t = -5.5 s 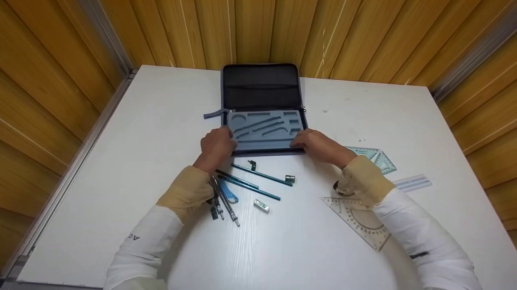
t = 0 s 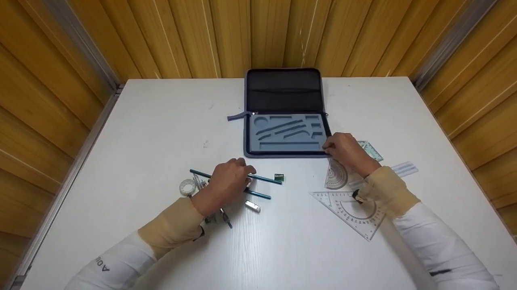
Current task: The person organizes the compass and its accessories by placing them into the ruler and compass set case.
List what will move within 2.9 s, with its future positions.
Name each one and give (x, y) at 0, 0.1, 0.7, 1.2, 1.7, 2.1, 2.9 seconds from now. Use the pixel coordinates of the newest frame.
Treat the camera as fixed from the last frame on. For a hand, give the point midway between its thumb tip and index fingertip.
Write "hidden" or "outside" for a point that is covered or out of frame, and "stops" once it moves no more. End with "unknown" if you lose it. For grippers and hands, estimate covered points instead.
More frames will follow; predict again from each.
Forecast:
teal pencil: (253, 176) (253, 176) (253, 177) (252, 177) (253, 166) (260, 145) (289, 141)
left hand: (255, 178) (256, 178) (254, 177) (252, 175) (254, 167) (260, 146) (292, 141)

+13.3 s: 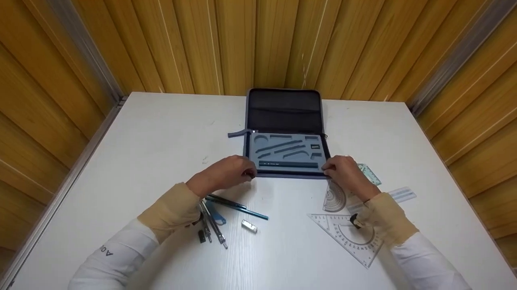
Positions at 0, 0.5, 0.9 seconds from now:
small dark angled compass attachment: (250, 173) (265, 165) (284, 153)
left hand: (257, 181) (272, 172) (291, 159)

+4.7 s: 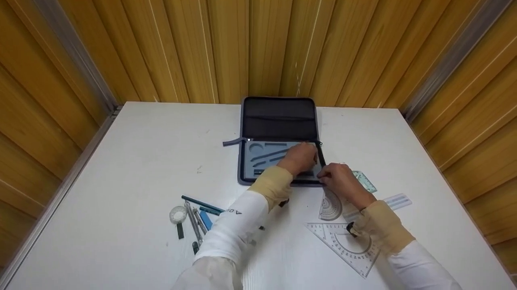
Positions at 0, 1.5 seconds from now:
left hand: (318, 164) (305, 155)

